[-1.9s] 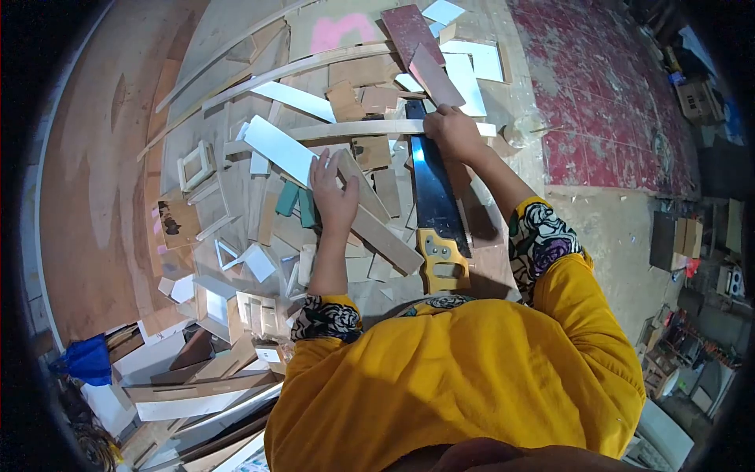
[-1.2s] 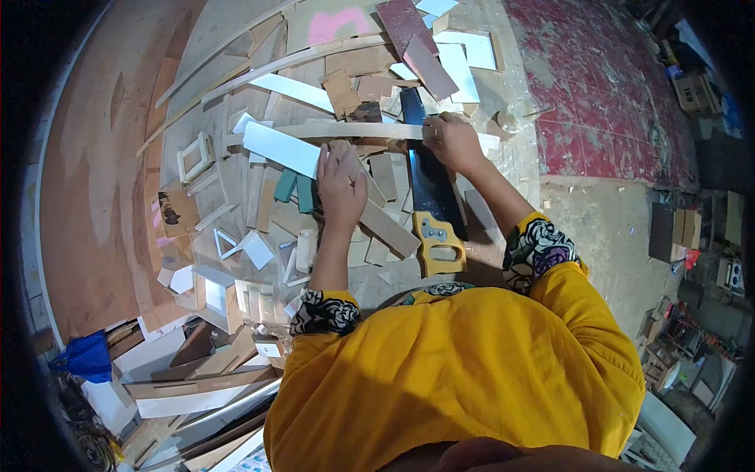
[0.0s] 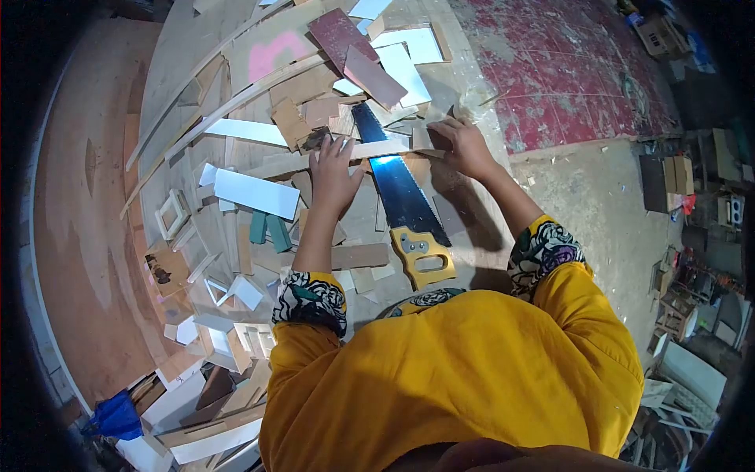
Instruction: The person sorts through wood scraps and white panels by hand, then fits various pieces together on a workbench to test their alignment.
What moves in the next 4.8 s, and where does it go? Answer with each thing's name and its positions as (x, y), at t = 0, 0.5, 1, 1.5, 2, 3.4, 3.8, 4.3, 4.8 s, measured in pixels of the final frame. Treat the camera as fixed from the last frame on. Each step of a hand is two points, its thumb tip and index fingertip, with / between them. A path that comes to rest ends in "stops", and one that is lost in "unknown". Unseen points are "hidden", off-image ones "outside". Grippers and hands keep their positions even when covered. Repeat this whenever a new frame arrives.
long pale wooden strip: (342, 155) (341, 153) (349, 151) (322, 143) (265, 179) (430, 302) (463, 272) (467, 302) (423, 311)
small white-faced block: (421, 137) (428, 139) (447, 144) (443, 134) (375, 139) stops
left hand: (358, 168)/(351, 139) (355, 158)/(356, 142) (363, 163)/(367, 145) (353, 156)/(365, 139) (305, 173)/(311, 145) (505, 299)/(509, 283) (462, 307)/(459, 289) (434, 335)/(428, 326) (392, 360)/(382, 355)
right hand: (440, 150)/(433, 121) (441, 161)/(429, 132) (450, 155)/(441, 151) (446, 137)/(436, 148) (428, 253)/(428, 222) (551, 264)/(544, 258) (562, 244)/(559, 241) (551, 240)/(561, 227) (490, 234)/(481, 208)

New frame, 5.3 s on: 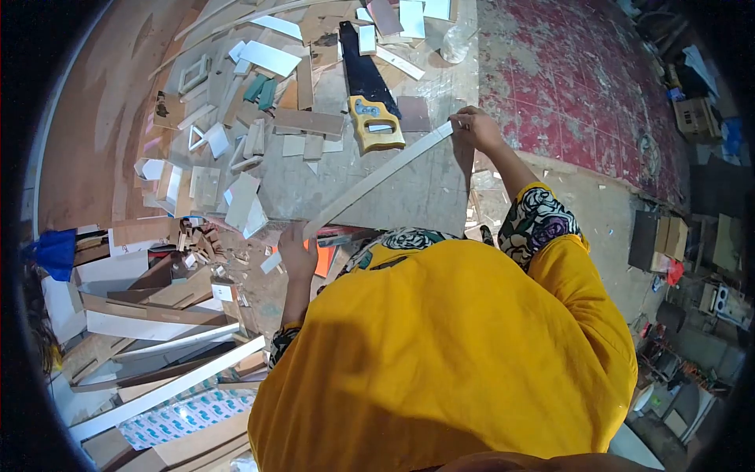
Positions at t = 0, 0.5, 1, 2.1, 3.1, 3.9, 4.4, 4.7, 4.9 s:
long pale wooden strip: (360, 189) (365, 187) (365, 185) (373, 190) (364, 194) (369, 188) (371, 187) stops
hand saw with yellow handle: (367, 90) (367, 90) (368, 89) (398, 75) stops
small white-faced block: (367, 39) (367, 39) (367, 39) (367, 39) (367, 39) (367, 39) (365, 37) (448, 85) (465, 109)
wide brown plank: (309, 122) (309, 122) (309, 122) (308, 123) (348, 46) (331, 81) stops
left hand: (313, 236)/(305, 222) (397, 176)/(392, 158) (396, 174)/(385, 162) (399, 179)/(391, 171) (401, 179)/(395, 166) stops
right hand: (460, 131)/(453, 117) (463, 132)/(456, 116) (402, 142)/(395, 125) (349, 126)/(335, 105) (356, 44)/(356, 50) (351, 74)/(349, 66) (375, 42)/(378, 35) (452, 98)/(437, 86) (475, 122)/(464, 106)

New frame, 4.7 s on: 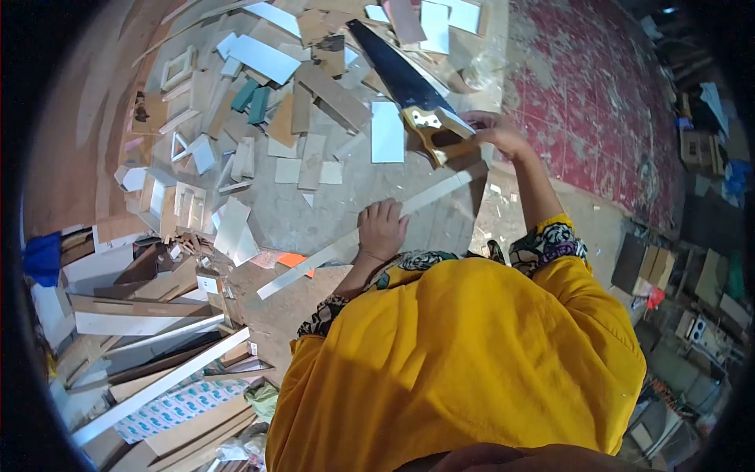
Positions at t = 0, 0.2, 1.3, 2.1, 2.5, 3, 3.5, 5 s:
long pale wooden strip: (375, 227) (375, 225) (382, 225) (395, 224) (395, 224) (395, 224) (397, 223) (360, 241)
small white-faced block: (471, 126) (483, 155) (472, 185) (475, 191) (477, 192) (478, 193) (479, 193) (370, 98)
left hand: (407, 219)/(399, 203) (407, 218)/(400, 205) (420, 218)/(413, 200) (450, 203)/(442, 187) (449, 203)/(440, 187) (453, 203)/(437, 190) (453, 203)/(438, 189) (413, 232)/(414, 211)
right hand: (472, 140)/(456, 120) (491, 168)/(482, 147) (479, 185)/(483, 173) (482, 191)/(489, 170) (485, 192)/(491, 170) (483, 192)/(490, 172) (476, 191)/(489, 168) (457, 207)/(450, 196)

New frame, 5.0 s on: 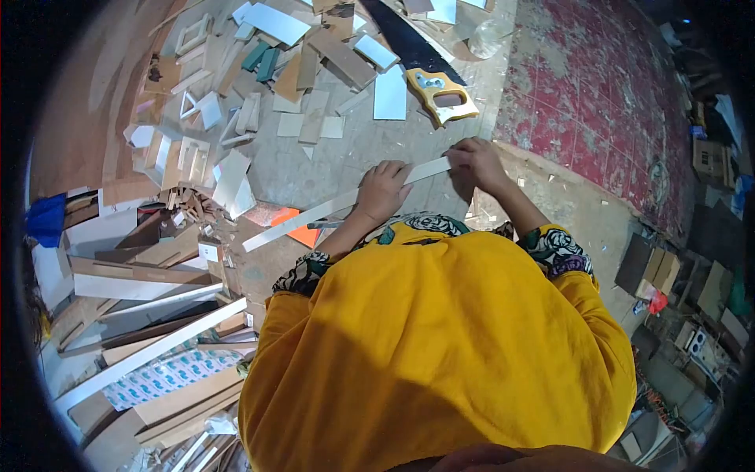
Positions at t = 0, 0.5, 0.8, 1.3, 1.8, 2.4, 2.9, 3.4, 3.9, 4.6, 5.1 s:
long pale wooden strip: (356, 196) (420, 159) (422, 150) (431, 142) (424, 132) (425, 136) (446, 135) (448, 133) (440, 135) (435, 130) (431, 131)
hand saw with yellow handle: (419, 57) (419, 57) (419, 57) (419, 57) (419, 57) (398, 40) (376, 40) stops
left hand: (411, 189)/(412, 167) (340, 216)/(333, 196) (335, 213)/(324, 196) (340, 216)/(330, 198) (341, 216)/(334, 197) (344, 221)/(339, 203) (359, 206)/(353, 188) (363, 201)/(357, 183) (343, 213)/(330, 197) (339, 201)/(331, 198) (344, 208)/(335, 193)
right hand: (457, 168)/(450, 157) (521, 121)/(521, 103) (507, 107)/(528, 98) (507, 103)/(533, 91) (488, 88)/(505, 75) (448, 101)/(460, 72) (420, 93)/(426, 67) (460, 140)/(457, 127) (456, 130)/(454, 120) (452, 125)/(452, 114) (354, 136)/(334, 121)

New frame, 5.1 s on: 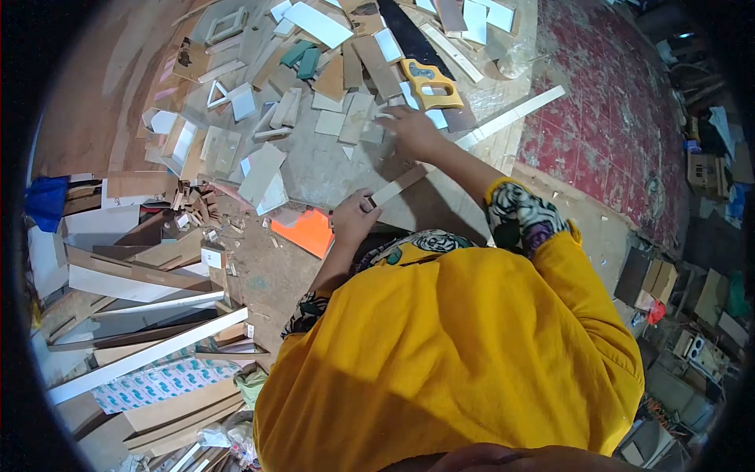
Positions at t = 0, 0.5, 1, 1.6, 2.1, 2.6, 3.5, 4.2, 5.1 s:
long pale wooden strip: (466, 142) (462, 144) (457, 147) (456, 149) (455, 150) (471, 151) (475, 149) (474, 155) (471, 159)
short pale wooden piece: (356, 118) (380, 168) (390, 187) (390, 191) (388, 192) (392, 187) (396, 183) (399, 197) (392, 188)
left hand: (379, 211)/(371, 196) (378, 210)/(370, 196) (375, 207)/(370, 192) (374, 220)/(377, 205) (377, 218)/(384, 207) (378, 194)/(374, 205) (378, 195)/(373, 202) (384, 212)/(378, 198) (374, 199)/(371, 194)
right hand: (397, 140)/(379, 123) (396, 173)/(377, 158) (403, 192)/(387, 177) (400, 191)/(387, 177) (399, 189)/(383, 181) (415, 187)/(407, 167) (421, 178)/(428, 173) (431, 182)/(420, 175) (426, 184)/(417, 168)

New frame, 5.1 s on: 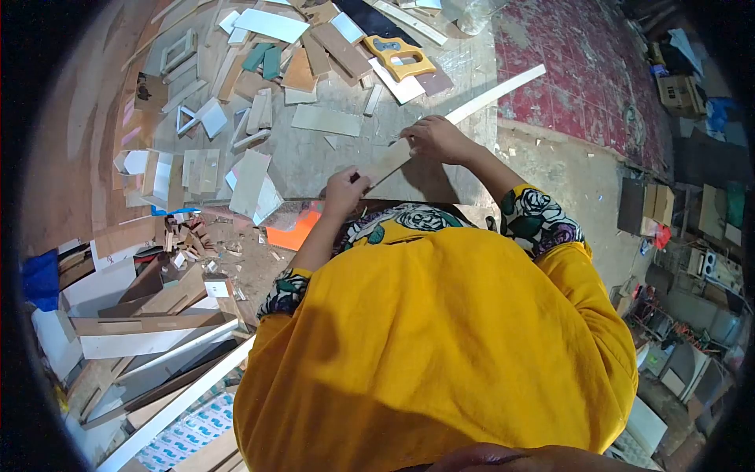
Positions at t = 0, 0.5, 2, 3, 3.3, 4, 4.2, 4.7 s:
long pale wooden strip: (457, 117) (443, 121) (442, 105) (474, 111) (469, 117) (504, 141) (490, 137) (448, 138)
short pale wooden piece: (386, 163) (368, 166) (365, 128) (359, 148) (360, 149) (357, 164) (357, 162) (390, 161)
left hand: (370, 179)/(365, 175) (344, 177)/(347, 181) (330, 144)/(338, 144) (334, 161)/(334, 155) (332, 167)/(323, 149) (332, 171)/(336, 168) (328, 173)/(322, 162) (362, 182)/(348, 157)
right hand: (418, 152)/(405, 138) (395, 166)/(378, 141) (393, 136)/(380, 109) (407, 138)/(411, 124) (408, 139)/(417, 130) (411, 169)/(413, 146) (402, 165)/(416, 146) (419, 163)/(421, 142)

